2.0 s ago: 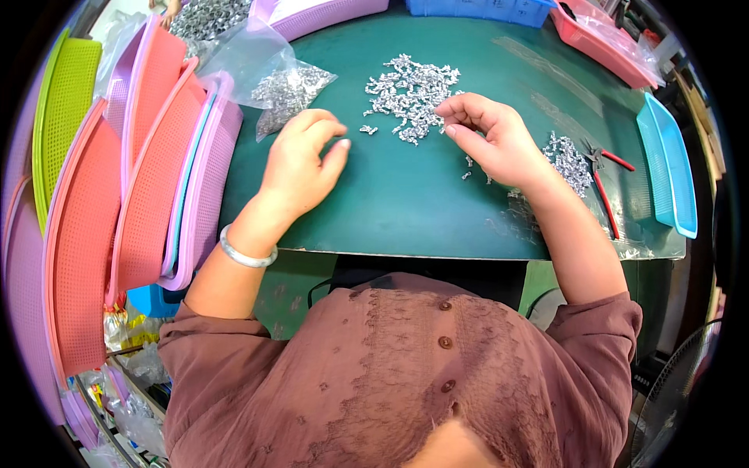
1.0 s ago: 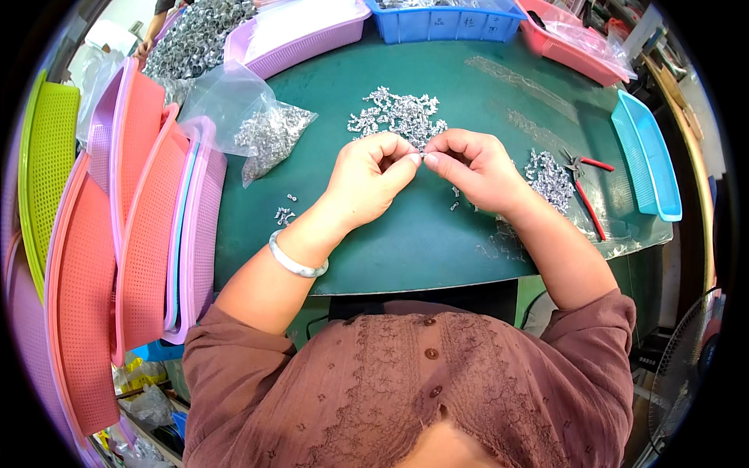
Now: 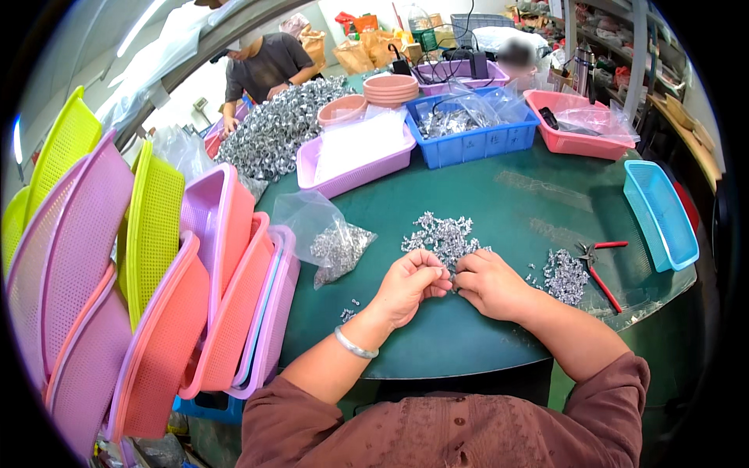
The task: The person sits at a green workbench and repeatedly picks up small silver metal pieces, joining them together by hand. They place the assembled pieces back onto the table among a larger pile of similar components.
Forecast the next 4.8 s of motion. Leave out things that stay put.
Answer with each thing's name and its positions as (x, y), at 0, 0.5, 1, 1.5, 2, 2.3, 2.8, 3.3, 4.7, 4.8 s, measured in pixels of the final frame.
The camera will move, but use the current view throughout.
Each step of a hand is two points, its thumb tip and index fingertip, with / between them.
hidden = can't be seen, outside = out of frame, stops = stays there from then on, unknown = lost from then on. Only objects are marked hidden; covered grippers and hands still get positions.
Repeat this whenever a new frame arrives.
left hand: (437, 270)/(438, 266) (438, 271)/(443, 267) (438, 268)/(443, 268) (448, 277)/(453, 281) (451, 277)/(453, 282) (452, 281)/(454, 282) (451, 282)/(452, 279) (435, 274)/(443, 268) (456, 290)/(457, 284) (455, 288)/(456, 283)
right hand: (464, 295)/(457, 286) (467, 285)/(459, 282) (474, 282)/(473, 279) (467, 280)/(464, 274) (466, 276)/(462, 268) (465, 281)/(462, 277) stops

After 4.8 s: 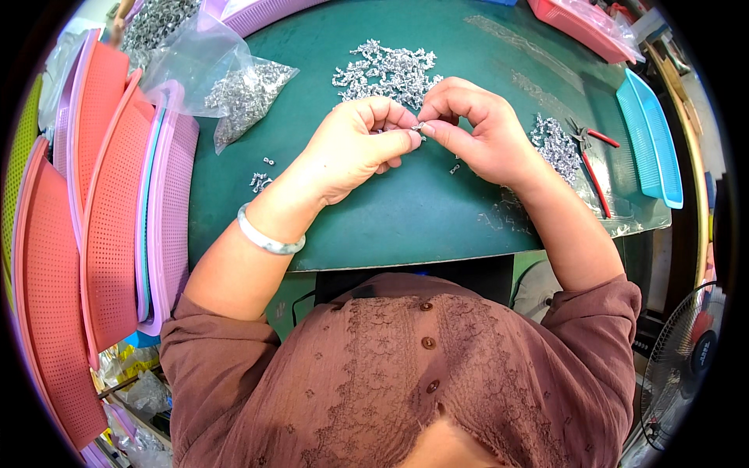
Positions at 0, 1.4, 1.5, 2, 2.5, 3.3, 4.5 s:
left hand: (416, 136)/(417, 130) (411, 123)/(414, 126) (409, 123)/(414, 125) (391, 115)/(401, 112) (404, 122)/(407, 128) (405, 119)/(413, 132) (393, 111)/(400, 115)
right hand: (430, 126)/(430, 123) (430, 129)/(431, 118) (430, 129)/(432, 118) (429, 148)/(429, 140) (428, 135)/(430, 130) (431, 128)/(429, 124) (428, 134)/(424, 128)

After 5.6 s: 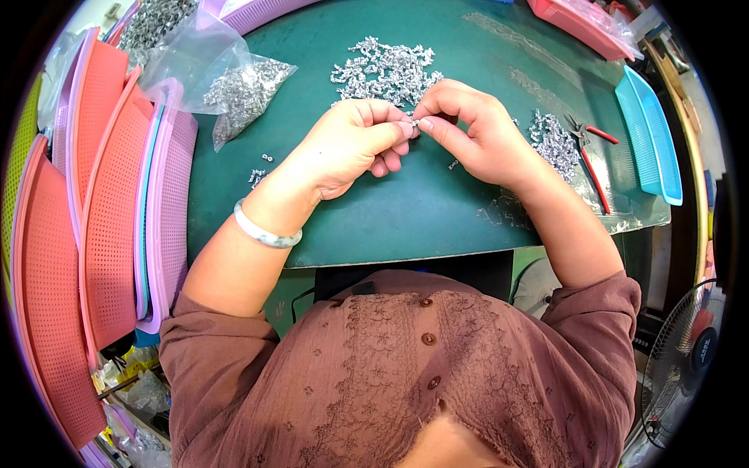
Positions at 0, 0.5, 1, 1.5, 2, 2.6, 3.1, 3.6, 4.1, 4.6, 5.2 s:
handful of small silver metal pieces: hidden hidden (389, 133) (400, 130) (401, 135) (411, 150) (415, 148) (407, 148) (398, 145) (389, 143) (392, 137)
left hand: (411, 126)/(413, 132) (412, 134)/(412, 126) (388, 92)/(417, 110) (374, 77)/(424, 100) (372, 75)/(428, 100) (382, 84)/(432, 108) (384, 84)/(434, 110) (378, 80)/(430, 105) (394, 100)/(422, 121) (404, 117)/(418, 112) (394, 101)/(419, 101)
right hand: (428, 124)/(425, 119) (431, 123)/(425, 118) (434, 121)/(429, 112) (431, 130)/(428, 121) (428, 140)/(422, 135) (425, 141)/(420, 136) (432, 128)/(428, 121) (426, 145)/(423, 137) (431, 132)/(432, 124) (432, 124)/(430, 112) (434, 120)/(436, 112)

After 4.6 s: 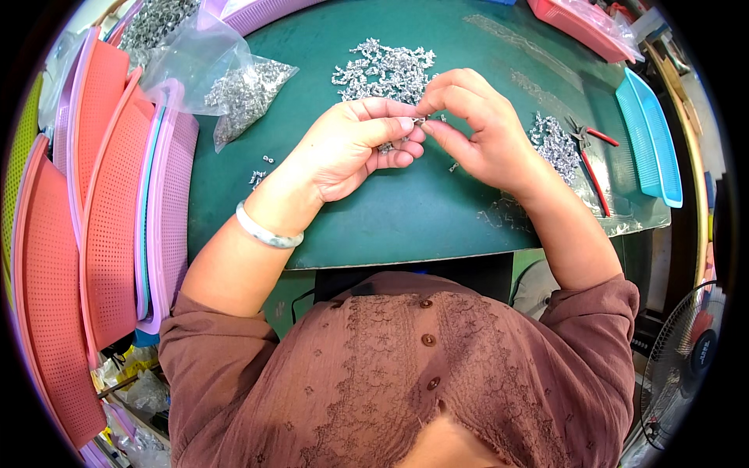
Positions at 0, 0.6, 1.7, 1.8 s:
left hand: (405, 120)/(419, 114) (395, 104)/(420, 104) (400, 124)/(419, 105) (400, 123)/(419, 104)

